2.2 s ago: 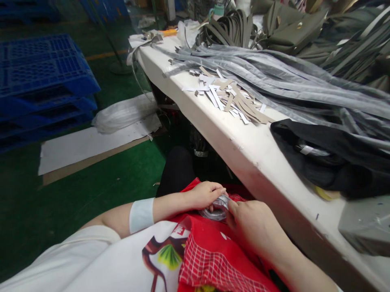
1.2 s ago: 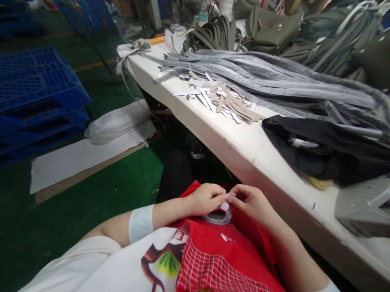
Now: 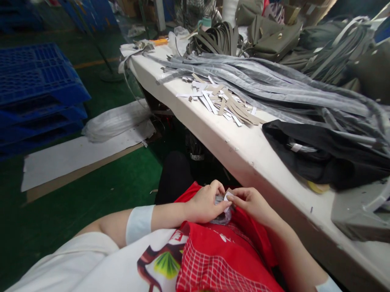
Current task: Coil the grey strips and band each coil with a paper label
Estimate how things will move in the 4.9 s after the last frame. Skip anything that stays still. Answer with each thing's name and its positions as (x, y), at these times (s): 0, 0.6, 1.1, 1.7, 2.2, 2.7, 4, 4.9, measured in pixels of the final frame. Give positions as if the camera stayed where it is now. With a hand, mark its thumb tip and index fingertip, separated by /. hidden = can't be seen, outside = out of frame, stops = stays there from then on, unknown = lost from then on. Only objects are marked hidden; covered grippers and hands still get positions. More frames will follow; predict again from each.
coiled grey strip in clear wrap: (221, 213) (211, 206) (231, 190) (235, 200) (238, 189) (228, 185) (301, 154) (298, 136)
white paper label: (227, 196) (222, 196) (236, 191) (239, 200) (243, 194) (234, 187) (301, 149) hidden
left hand: (230, 203)/(223, 195) (229, 201)/(224, 195) (244, 184)/(236, 180) (247, 193)/(239, 188) (245, 190)/(240, 185) (232, 183)/(235, 178) (256, 148)/(255, 136) (255, 140)/(249, 127)
right hand: (226, 197)/(227, 205) (230, 204)/(222, 197) (381, 226)/(373, 215) outside (300, 208)/(290, 208) (237, 190)/(236, 201) (294, 160)/(296, 160) (339, 144)/(329, 147)

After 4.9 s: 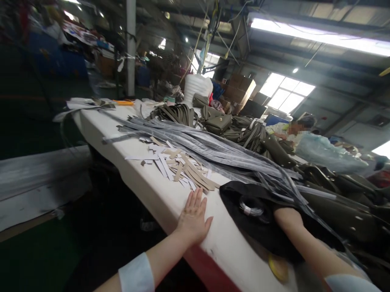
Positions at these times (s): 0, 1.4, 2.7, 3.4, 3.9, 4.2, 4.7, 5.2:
grey strip in clear wrap: hidden (216, 144) outside outside outside outside outside outside
left hand: (213, 217)/(206, 198) (213, 221)/(205, 200) (56, 181)/(74, 175) outside outside outside outside outside
right hand: (278, 211)/(273, 212) (237, 153)/(239, 154) unknown

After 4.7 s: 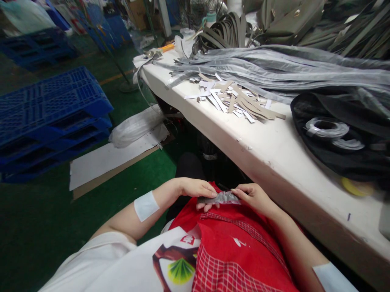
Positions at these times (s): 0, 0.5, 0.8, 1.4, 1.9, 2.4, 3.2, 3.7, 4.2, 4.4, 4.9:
grey strip in clear wrap: (222, 198) (227, 189) (213, 163) (232, 171) (231, 167) (215, 157) (218, 156) (227, 170) (226, 165) (228, 171) (241, 173)
left hand: (220, 197)/(218, 211) (218, 185)/(213, 201) (207, 122)/(212, 116) (226, 161)/(243, 183) (223, 168)/(221, 182) (207, 133)/(224, 134) (206, 135)/(229, 149) (227, 156)/(230, 184) (229, 168)/(221, 173) (226, 160)/(224, 184) (228, 159)/(239, 164)
right hand: (232, 190)/(241, 202) (239, 191)/(233, 187) (217, 206)/(216, 214) (229, 181)/(218, 169) (248, 161)/(247, 173) (209, 198)/(204, 201) (213, 187)/(210, 194) (241, 170)/(237, 157) (241, 178)/(240, 184) (244, 170)/(242, 176) (242, 176)/(236, 174)

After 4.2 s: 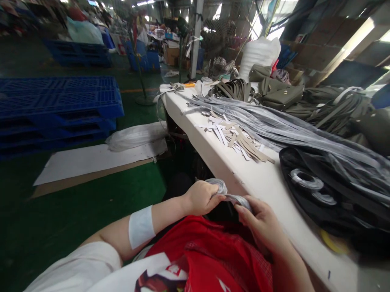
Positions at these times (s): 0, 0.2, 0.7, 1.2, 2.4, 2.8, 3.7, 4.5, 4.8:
grey strip in clear wrap: (223, 192) (223, 199) (235, 203) (229, 213) hidden (221, 242) (220, 247) (218, 248) (224, 252)
white paper label: hidden hidden hidden hidden (254, 149) (254, 167) (261, 173) (243, 216) (233, 241)
left hand: (227, 196)/(217, 199) (225, 188)/(217, 211) (227, 187)/(234, 194) (230, 194)/(234, 200) unknown
right hand: (235, 207)/(232, 214) (238, 201)/(234, 207) (235, 206)/(229, 204) (230, 218)/(227, 215) (259, 152)/(257, 155) (264, 177)/(262, 180) (272, 180)/(270, 183) (233, 246)/(235, 251) (238, 232)/(240, 241)

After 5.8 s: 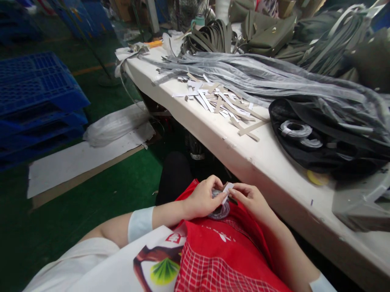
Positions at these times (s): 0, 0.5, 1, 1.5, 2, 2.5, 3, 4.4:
grey strip in clear wrap: (219, 207) (222, 207) (237, 188) (239, 191) (237, 187) (231, 179) (229, 176) hidden
white paper label: (227, 191) (226, 196) (239, 189) (240, 195) (239, 193) (236, 183) (230, 175) hidden
left hand: (226, 193)/(222, 191) (228, 201)/(224, 194) (246, 184)/(239, 181) (247, 190)/(239, 187) (246, 187)/(240, 181) (235, 181)/(233, 174) (234, 174)/(232, 175) (224, 171)/(228, 166)
right hand: (229, 190)/(224, 193) (228, 195)/(227, 197) (285, 201)/(280, 188) outside (370, 225)/(362, 230) (244, 190)/(243, 199) (233, 183)/(230, 188) (305, 127)/(311, 131)

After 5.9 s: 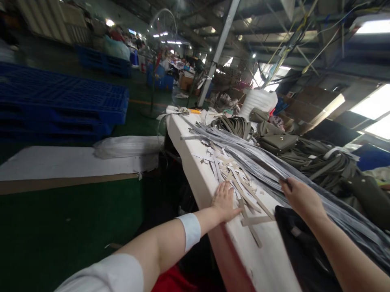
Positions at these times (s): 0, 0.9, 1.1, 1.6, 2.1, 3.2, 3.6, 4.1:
grey strip in clear wrap: (256, 161) (185, 190) (200, 214) (193, 277) (202, 290) outside outside (224, 284)
left hand: (245, 210)/(234, 189) (178, 173)/(183, 187) (192, 236)/(201, 271) outside outside outside outside outside
right hand: (279, 184)/(282, 189) (214, 259)/(209, 278) (209, 219)/(204, 224) (213, 237)/(208, 237) (219, 260)/(213, 263) outside outside outside

